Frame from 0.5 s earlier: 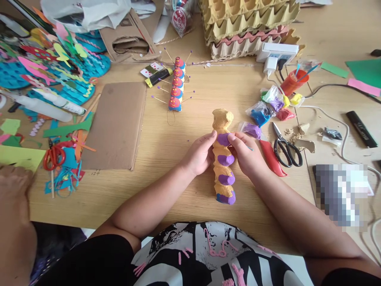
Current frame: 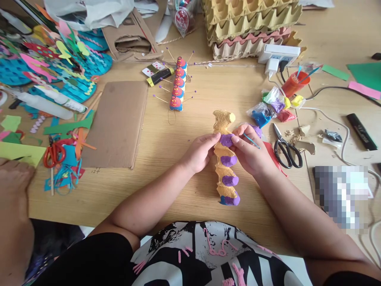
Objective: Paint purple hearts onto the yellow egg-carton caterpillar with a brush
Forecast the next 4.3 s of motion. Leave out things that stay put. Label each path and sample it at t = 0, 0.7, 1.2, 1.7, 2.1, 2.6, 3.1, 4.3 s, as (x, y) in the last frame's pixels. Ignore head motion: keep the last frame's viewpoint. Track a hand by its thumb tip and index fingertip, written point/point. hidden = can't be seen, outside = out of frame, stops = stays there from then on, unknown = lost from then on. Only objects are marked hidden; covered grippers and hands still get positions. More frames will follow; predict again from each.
right hand: (231, 137)/(239, 137) (230, 137)/(241, 137) (229, 138)/(239, 138) (228, 136)/(238, 140) (220, 144)/(228, 134) (223, 148)/(230, 139) (222, 149)/(231, 142) (222, 149)/(228, 140)

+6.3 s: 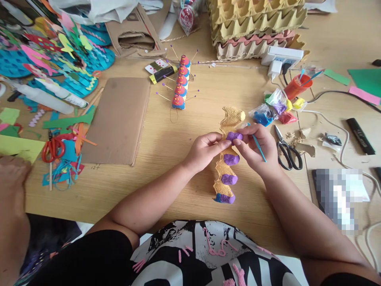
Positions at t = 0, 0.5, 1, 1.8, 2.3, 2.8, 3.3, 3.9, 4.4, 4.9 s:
left hand: (234, 138)/(227, 147) (233, 141)/(228, 147) (236, 144)/(228, 149) (235, 146)/(227, 148) (237, 147)/(221, 151) (238, 147)/(218, 151) (230, 136)/(226, 146) (227, 131)/(226, 142) (228, 132)/(228, 141) (228, 131)/(230, 142)
right hand: (231, 143)/(237, 137) (233, 141)/(238, 139) (231, 141)/(238, 137) (230, 140)/(238, 136) (228, 141)/(237, 140) (230, 142)/(237, 139) (231, 143)/(236, 140) (237, 144)/(238, 141) (227, 143)/(236, 147) (227, 141)/(241, 148)

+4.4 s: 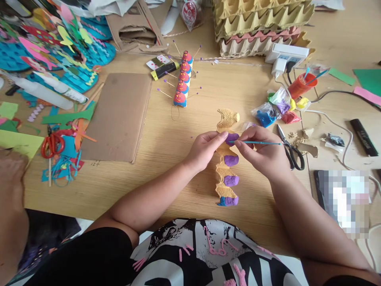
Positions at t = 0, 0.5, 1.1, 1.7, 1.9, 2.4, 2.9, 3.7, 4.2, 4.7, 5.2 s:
thin blue paintbrush: (258, 143) (256, 144) (256, 143) (257, 142) (258, 142) (265, 140) (264, 139) (261, 140) (260, 138) (270, 134) (261, 142)
right hand: (230, 142)/(239, 146) (229, 139)/(244, 147) (228, 141)/(243, 147) (229, 139)/(245, 146) (228, 138)/(245, 146) (236, 140)/(250, 144) (232, 141)/(250, 145) (230, 139)/(248, 145) (234, 138)/(248, 144) (252, 120)/(247, 129) (240, 129)/(230, 137)

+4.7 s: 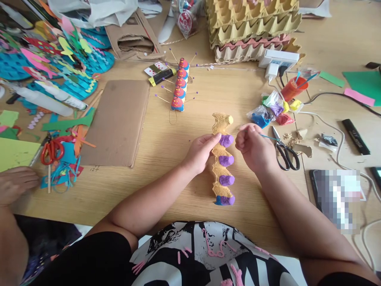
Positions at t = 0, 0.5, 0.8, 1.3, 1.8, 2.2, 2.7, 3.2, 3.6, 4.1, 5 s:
thin blue paintbrush: (263, 136) (255, 144) (251, 148) (252, 150) (248, 150) (249, 149) hidden hidden hidden hidden hidden
left hand: (226, 132)/(225, 140) (225, 133)/(223, 138) (226, 136)/(224, 141) (225, 135)/(224, 142) (222, 130)/(222, 141) (227, 134)/(224, 141) (225, 135)/(221, 144) (230, 138)/(226, 143) (225, 136)/(222, 143) (229, 138)/(224, 145) (233, 141)/(228, 143)
right hand: (246, 123)/(242, 132) (235, 132)/(226, 140) (234, 136)/(230, 144) (234, 138)/(230, 146) (229, 141)/(229, 149) (232, 137)/(228, 146) (232, 139)/(230, 148) (231, 138)/(229, 144) (235, 136)/(225, 141) (233, 138)/(228, 145) (234, 140)/(229, 145)

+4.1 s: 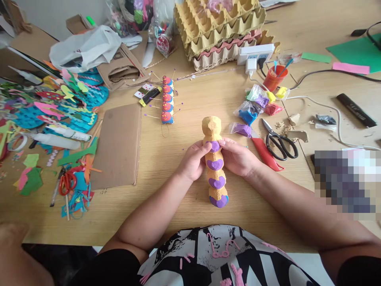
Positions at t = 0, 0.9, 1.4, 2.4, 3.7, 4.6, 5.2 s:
left hand: (212, 141)/(213, 147) (216, 143)/(217, 145) (212, 141)/(213, 146) (211, 138)/(214, 143) (207, 136)/(214, 140) stops
right hand: (217, 140)/(217, 146) (218, 141)/(217, 147) (217, 142)/(219, 148) (214, 139)/(216, 146) (213, 146)/(214, 144) (210, 148)/(212, 145) (209, 146)/(214, 146)

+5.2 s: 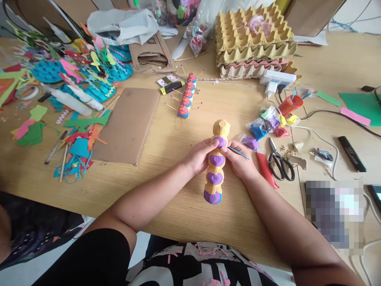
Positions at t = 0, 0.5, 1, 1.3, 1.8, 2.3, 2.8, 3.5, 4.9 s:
yellow egg-carton caterpillar with purple hearts: (217, 161) (224, 161) (221, 160) (221, 159) (221, 151) (222, 151) (225, 151) stops
thin blue paintbrush: (238, 152) (243, 149) (240, 149) (240, 149) (244, 145) stops
left hand: (220, 138)/(222, 145) (224, 139)/(226, 143) (226, 141)/(221, 147) (226, 140)/(221, 144) (224, 124)/(224, 133) (226, 130)/(223, 137) (226, 131)/(225, 137) (229, 135)/(222, 141) (226, 135)/(219, 141)
right hand: (220, 148)/(222, 150) (228, 141)/(226, 146) (224, 143)/(226, 146) (223, 143)/(227, 146) (227, 136)/(227, 138) (232, 133)/(229, 140) stops

